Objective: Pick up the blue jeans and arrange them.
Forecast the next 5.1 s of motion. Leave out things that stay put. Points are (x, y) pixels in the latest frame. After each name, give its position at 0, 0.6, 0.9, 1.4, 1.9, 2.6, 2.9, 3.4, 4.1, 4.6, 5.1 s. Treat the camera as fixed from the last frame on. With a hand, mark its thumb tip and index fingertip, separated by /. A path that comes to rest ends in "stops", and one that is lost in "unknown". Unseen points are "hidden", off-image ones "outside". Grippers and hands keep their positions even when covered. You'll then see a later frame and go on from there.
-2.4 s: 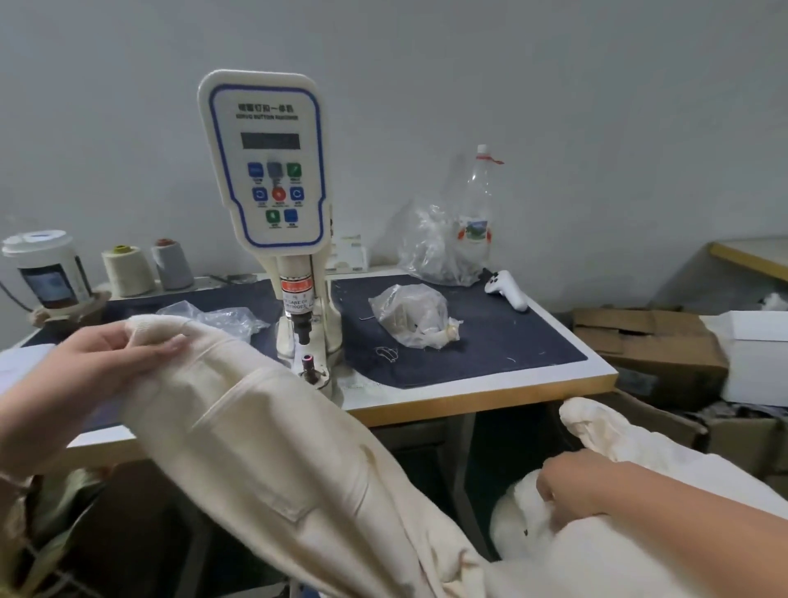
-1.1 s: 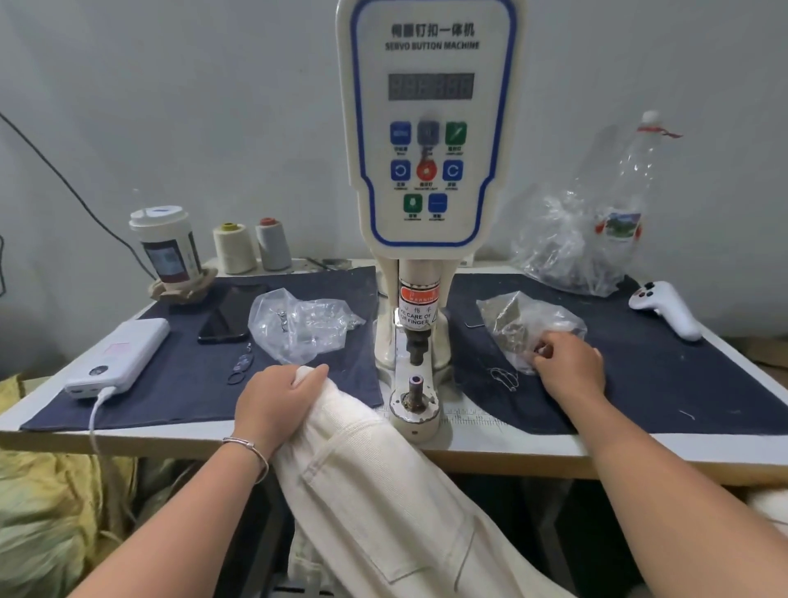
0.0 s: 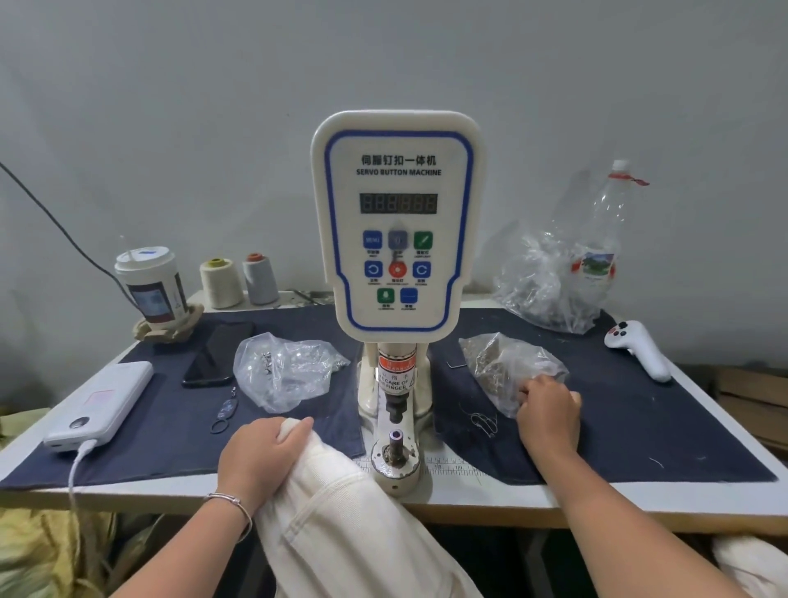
cream denim trousers: (357, 536) (370, 568) (377, 563) (371, 567) (366, 564) (341, 558) (310, 534) (313, 532) (313, 538) (339, 554) (365, 555)
small metal rivet cap: hidden (526, 391) (417, 417) (395, 423) (397, 420) hidden hidden hidden hidden hidden hidden
left hand: (303, 416)/(277, 452) (304, 414)/(287, 451) (303, 414)/(286, 451) (304, 412)/(283, 450) (305, 413)/(280, 454) (300, 429)/(283, 449) (306, 422)/(273, 445) (299, 431)/(281, 445) (301, 432)/(273, 448) (314, 421)/(283, 448) (314, 421)/(279, 446)
right hand: (535, 396)/(523, 393) (528, 394)/(521, 391) (423, 422)/(424, 414) (396, 430)/(402, 416) (414, 429)/(414, 415) (284, 381)/(267, 377) (280, 364)/(269, 364) (288, 355)/(291, 351) (288, 348)/(286, 345) (328, 457)/(329, 457) (503, 426)/(506, 423)

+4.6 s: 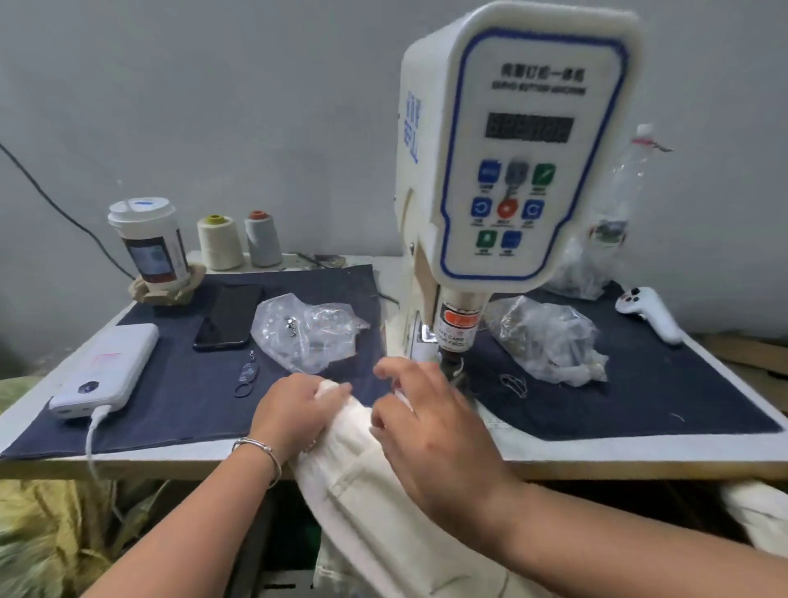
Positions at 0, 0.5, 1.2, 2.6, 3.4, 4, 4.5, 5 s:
cream denim trousers: (382, 512) (403, 512) (412, 514) (408, 519) outside outside (564, 560) (486, 528)
small silver rivet tack: hidden hidden (528, 398) (440, 386) hidden hidden hidden hidden
left hand: (347, 384)/(314, 412) (341, 384)/(310, 410) (338, 385)/(306, 410) (343, 381)/(307, 410) (483, 479)/(460, 481) (604, 588)/(399, 485) (460, 579)/(492, 513) (448, 491)/(447, 478)
right hand: (384, 416)/(384, 416) (533, 386)/(534, 383) (523, 398)/(528, 398) (438, 389)/(443, 386) (468, 501)/(429, 391) outside (625, 433)/(572, 416) (498, 423)/(478, 433)

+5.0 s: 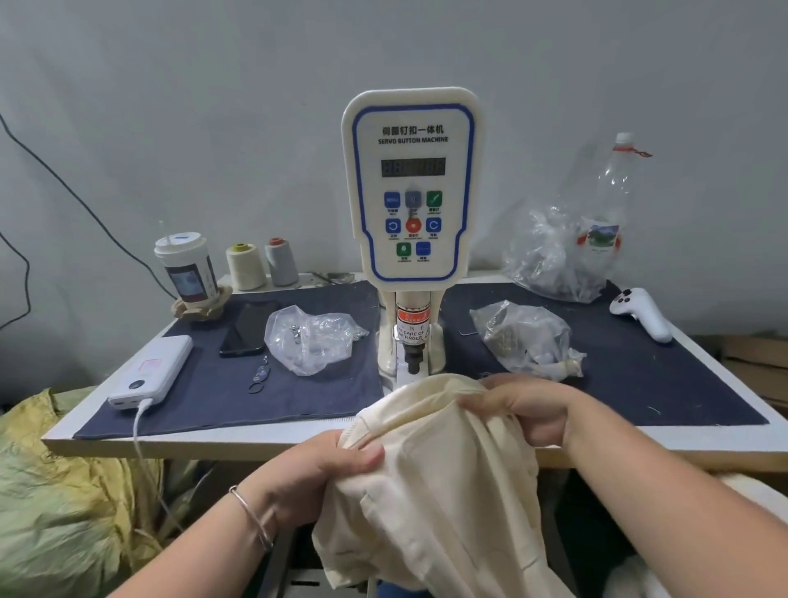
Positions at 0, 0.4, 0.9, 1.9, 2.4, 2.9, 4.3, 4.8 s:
cream denim trousers: (437, 493) (442, 466) (444, 454) (447, 460) (442, 461) (441, 462) (413, 504) (436, 510)
left hand: (395, 454)/(411, 453) (377, 381)/(393, 386) (372, 378)/(387, 380) (389, 368)/(374, 392) (386, 376)/(375, 395) (384, 381)/(374, 394) (345, 444)/(380, 439) (406, 446)/(417, 454)
right hand: (453, 405)/(442, 416) (437, 362)/(429, 369) (450, 348)/(462, 370) (478, 353)/(482, 376) (482, 352)/(485, 377) (481, 352)/(486, 378) (415, 397)/(403, 412) (453, 468)/(429, 435)

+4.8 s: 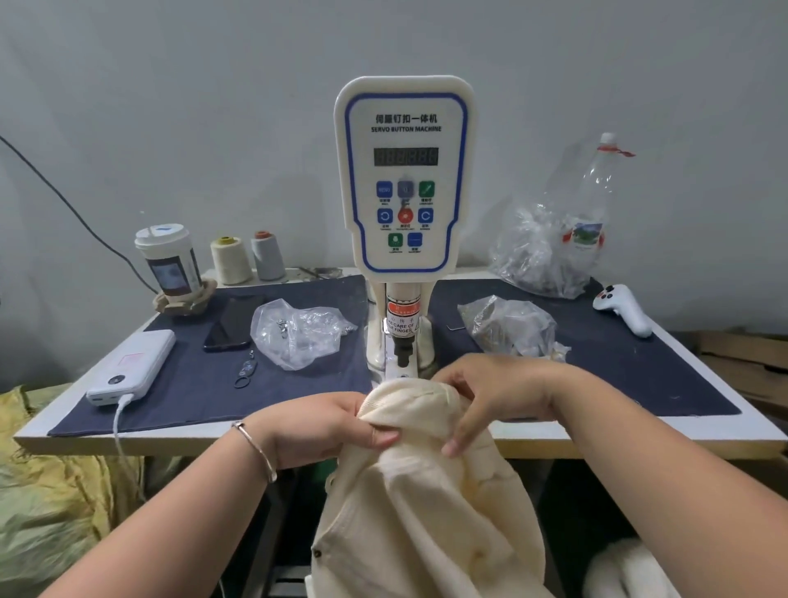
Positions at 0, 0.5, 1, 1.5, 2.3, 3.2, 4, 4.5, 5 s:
cream denim trousers: (425, 499) (377, 488) (380, 481) (378, 482) (379, 482) (381, 485) (383, 487) (368, 501) (354, 485)
small metal rivet cap: hidden hidden hidden hidden (520, 346) (404, 367) (403, 366) hidden hidden
left hand: (395, 437)/(406, 445) (354, 393)/(352, 406) (367, 404)/(351, 413) (370, 399)/(356, 413) (373, 398)/(363, 409) (373, 398)/(364, 405) (375, 399)/(366, 404) (342, 408)/(350, 400) (340, 411)/(343, 400)
right hand: (442, 458)/(418, 426) (534, 351)/(519, 360) (506, 353)/(505, 357) (507, 351)/(509, 353) (524, 348)/(520, 347) (401, 372)/(404, 362) (419, 372)/(415, 355) (307, 379)/(292, 367) (295, 325)/(295, 321)

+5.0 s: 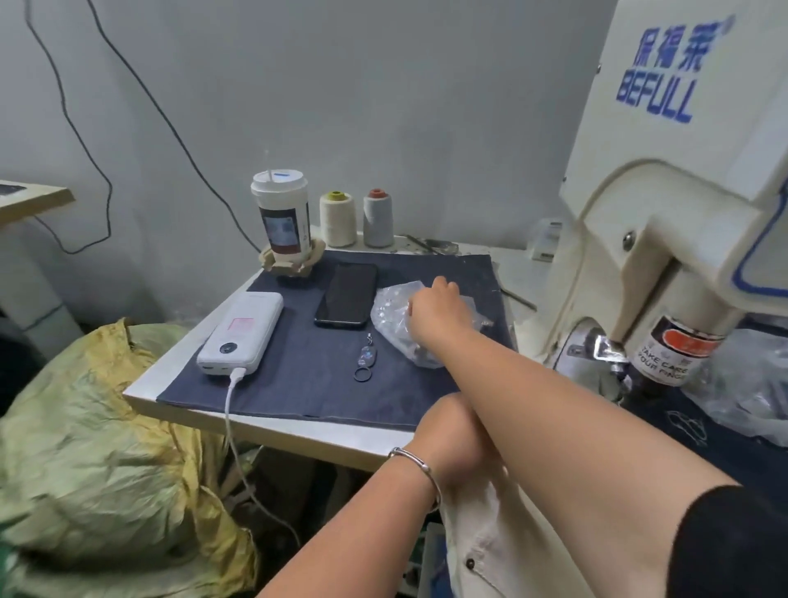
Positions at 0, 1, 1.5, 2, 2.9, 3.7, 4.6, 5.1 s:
cream denim trousers: (505, 543) (505, 554) (514, 553) outside outside outside outside outside
small silver rivet tack: hidden hidden (414, 304) (532, 442) (716, 434) (721, 451) (625, 419) (619, 423)
left hand: (486, 436)/(486, 419) (489, 427)/(481, 444) (492, 428)/(484, 439) (530, 443)/(510, 461) (541, 438)/(536, 436) (541, 439)/(524, 444) (554, 441)/(528, 442) (549, 439)/(537, 445)
right hand: (422, 310)/(418, 304) (425, 303)/(422, 299) (416, 286)/(422, 291) (532, 433)/(541, 449) (716, 438)/(721, 435) (719, 450)/(720, 449) (614, 415)/(640, 418) (609, 419)/(634, 426)

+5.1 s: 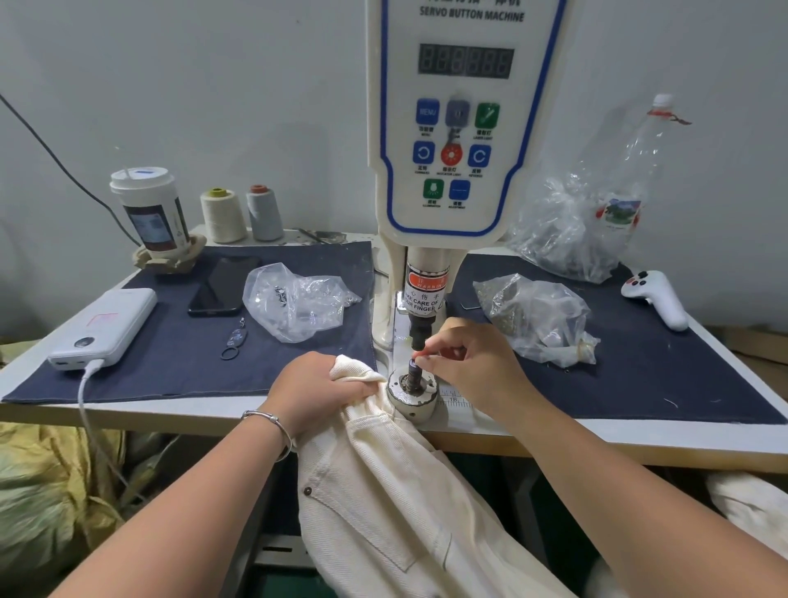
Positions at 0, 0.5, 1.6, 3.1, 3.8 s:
cream denim trousers: (400, 506) (400, 523) (440, 489) (422, 477) (429, 484)
left hand: (380, 383)/(369, 388) (382, 388)/(361, 400) (386, 416)/(404, 416) (378, 337)/(350, 370) (373, 348)/(351, 377)
right hand: (413, 357)/(420, 357) (448, 361)/(448, 367) (452, 389)/(427, 370) (448, 327)/(455, 360) (450, 335)/(455, 366)

